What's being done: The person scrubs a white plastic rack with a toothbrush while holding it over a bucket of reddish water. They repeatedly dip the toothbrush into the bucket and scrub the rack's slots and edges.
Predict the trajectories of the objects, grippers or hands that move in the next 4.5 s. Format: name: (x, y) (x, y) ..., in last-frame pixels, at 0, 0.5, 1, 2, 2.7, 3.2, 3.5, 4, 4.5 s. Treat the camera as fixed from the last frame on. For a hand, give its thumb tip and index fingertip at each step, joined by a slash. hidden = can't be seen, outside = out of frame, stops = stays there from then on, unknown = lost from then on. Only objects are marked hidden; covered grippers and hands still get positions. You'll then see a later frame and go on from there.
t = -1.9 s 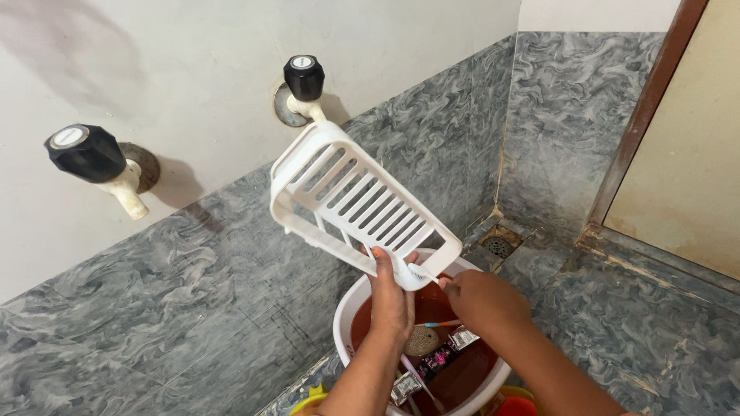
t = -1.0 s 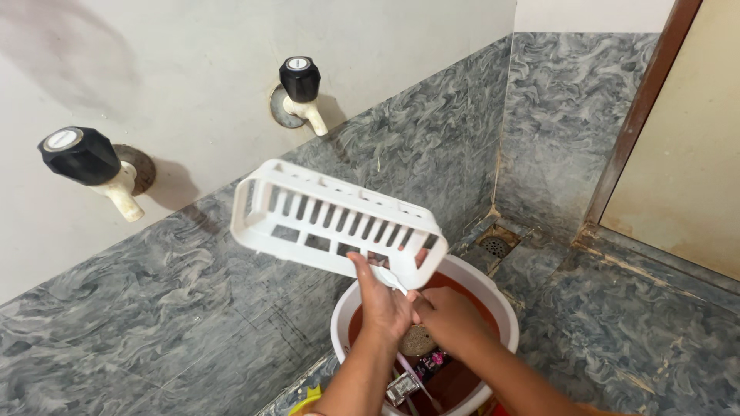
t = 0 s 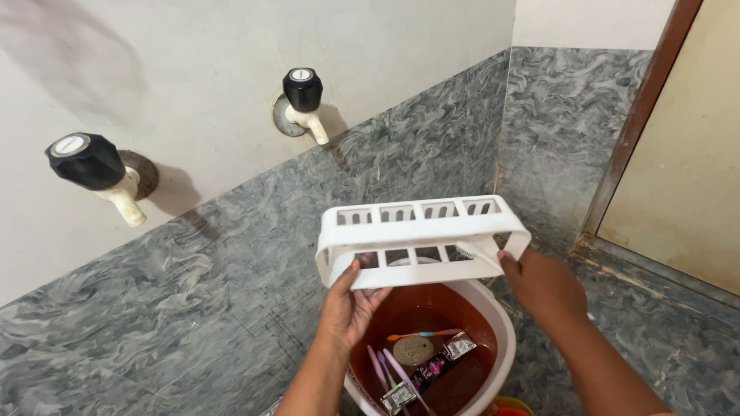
white slotted plastic rack: (422, 240) (406, 236) (420, 241) (423, 242) (427, 243) (426, 239) (427, 239) (428, 233) (421, 229)
white toothbrush: (495, 263) (483, 263) (460, 274) (472, 271) (469, 272) (459, 272) (462, 272) (467, 265) (427, 287)
left hand: (355, 261)/(369, 257) (353, 269)/(359, 259) (371, 276)/(354, 257) (374, 276)/(354, 258) (378, 279)/(357, 258) (382, 280)/(360, 262) (381, 278)/(360, 260) (368, 265)/(354, 254) (362, 264)/(351, 254)
right hand: (503, 255)/(513, 270) (491, 273)/(494, 282) (469, 280)/(475, 295) (486, 278)/(480, 279) (481, 276)/(482, 280) (470, 277)/(470, 284) (477, 278)/(473, 284) (473, 275)/(467, 281) (435, 300)/(435, 304)

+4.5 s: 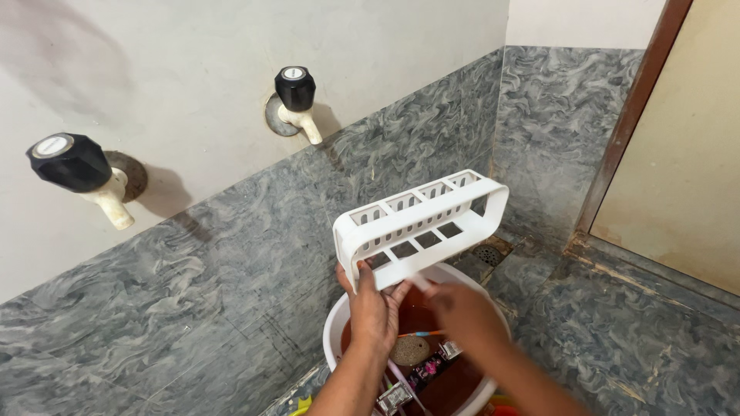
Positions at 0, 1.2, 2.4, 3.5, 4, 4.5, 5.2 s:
white slotted plastic rack: (420, 228) (414, 238) (400, 236) (385, 245) (415, 282) (399, 258) (407, 243)
white toothbrush: (425, 287) (485, 269) (457, 274) (476, 252) (493, 273) (471, 367) (441, 287)
left hand: (360, 263)/(349, 252) (343, 255)/(339, 248) (329, 260)/(339, 248) (333, 267)/(346, 267) (345, 254)/(347, 263) (381, 269)/(374, 258) (363, 280)/(349, 249)
right hand: (433, 299)/(433, 304) (487, 284)/(483, 288) (463, 279)/(463, 296) (479, 258)/(483, 275) (481, 292)/(491, 297) (437, 310)/(434, 313) (442, 294)/(425, 308)

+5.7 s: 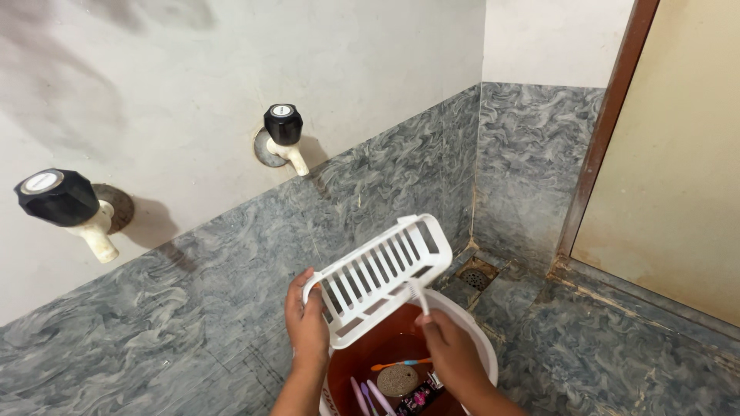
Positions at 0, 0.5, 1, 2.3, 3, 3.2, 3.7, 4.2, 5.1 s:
white slotted plastic rack: (376, 278) (394, 292) (390, 287) (415, 322) (412, 321) (420, 327) (424, 326) (428, 321) (443, 314)
white toothbrush: (424, 307) (470, 302) (459, 303) (443, 333) (437, 332) (429, 324) (432, 347) (426, 342) (419, 340)
left hand: (315, 287)/(312, 270) (324, 291)/(327, 273) (321, 291)/(324, 279) (342, 295)/(350, 284) (339, 294)/(349, 284) (345, 297)/(352, 287) (349, 297)/(358, 285) (351, 295)/(357, 283) (364, 294)/(371, 282)
right hand: (428, 316)/(419, 327) (480, 313)/(476, 318) (455, 315)/(454, 298) (454, 338)/(447, 337) (455, 345)/(446, 337) (443, 329)/(436, 326) (441, 346)/(435, 345) (432, 342)/(436, 347) (427, 340)/(431, 342)

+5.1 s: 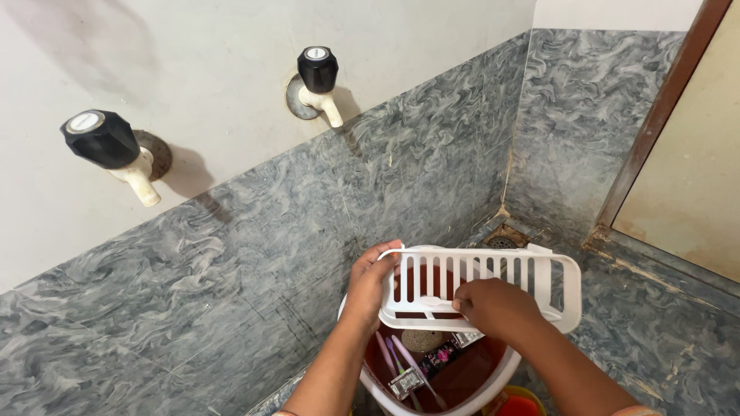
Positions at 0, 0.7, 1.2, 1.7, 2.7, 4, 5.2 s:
white slotted plastic rack: (476, 280) (469, 283) (451, 282) (438, 277) (465, 282) (460, 296) (417, 288)
white toothbrush: (449, 305) (455, 307) (474, 300) (498, 294) (453, 304) hidden (428, 291)
left hand: (394, 256)/(402, 244) (391, 254)/(397, 244) (375, 253)/(383, 242) (365, 250)/(371, 238) (402, 275)/(405, 252) (418, 285)/(400, 257) (374, 262)/(379, 265)
right hand: (457, 305)/(460, 308) (469, 315)/(467, 314) (498, 322)/(487, 308) (505, 299)/(504, 299) (462, 311)/(463, 316) (491, 272)/(487, 262) (437, 302)/(430, 291)

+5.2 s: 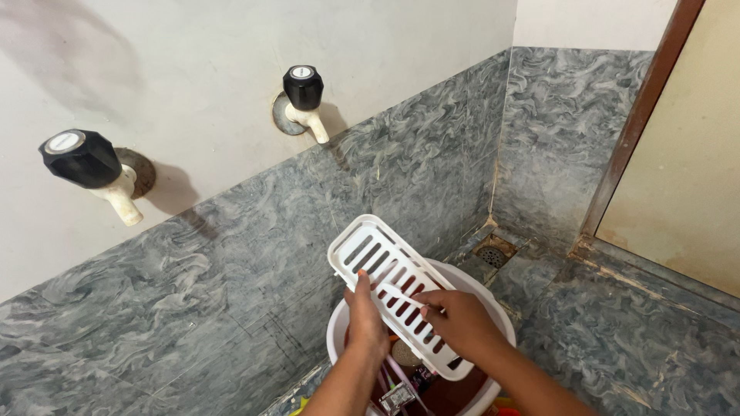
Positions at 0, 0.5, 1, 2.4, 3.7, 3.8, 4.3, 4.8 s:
white slotted plastic rack: (404, 298) (418, 298) (426, 296) (393, 291) (404, 312) (402, 309) (400, 332) (385, 343)
white toothbrush: (415, 302) (420, 295) (433, 281) (491, 251) (470, 279) (501, 260) (463, 254) (466, 281)
left hand: (361, 273)/(366, 276) (366, 273)/(376, 271) (362, 274)/(368, 275) (330, 269)/(351, 261) (376, 268)/(388, 265) (389, 273)/(399, 266) (411, 347)/(410, 325) (397, 385)/(390, 384)
right hand: (423, 312)/(417, 302) (431, 307)/(427, 304) (441, 293)/(440, 305) (467, 260)/(464, 267) (455, 287)/(458, 280) (481, 265)/(479, 261) (448, 255)/(442, 254) (449, 284)/(446, 279)

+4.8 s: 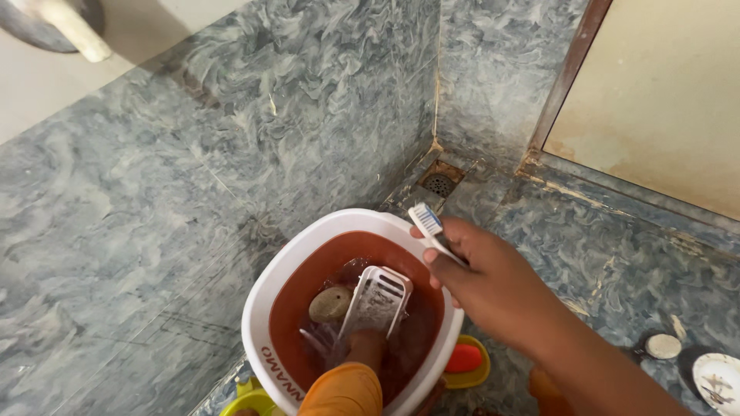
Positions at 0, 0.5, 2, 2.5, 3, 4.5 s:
white slotted plastic rack: (373, 307) (364, 312) (403, 304) (392, 308) (400, 312) (413, 316)
white toothbrush: (444, 247) (446, 257) (467, 229) (459, 234) (461, 233) hidden
left hand: (387, 348)/(381, 347) (393, 346)/(384, 348) (348, 272)/(374, 282) (414, 310)/(408, 303) (420, 322)/(422, 318) (354, 284)/(382, 294)
right hand: (422, 254)/(421, 246) (430, 263)/(421, 257) (451, 230)/(443, 225) (446, 238)/(437, 229) (446, 232)/(438, 225) (436, 354)/(430, 332)

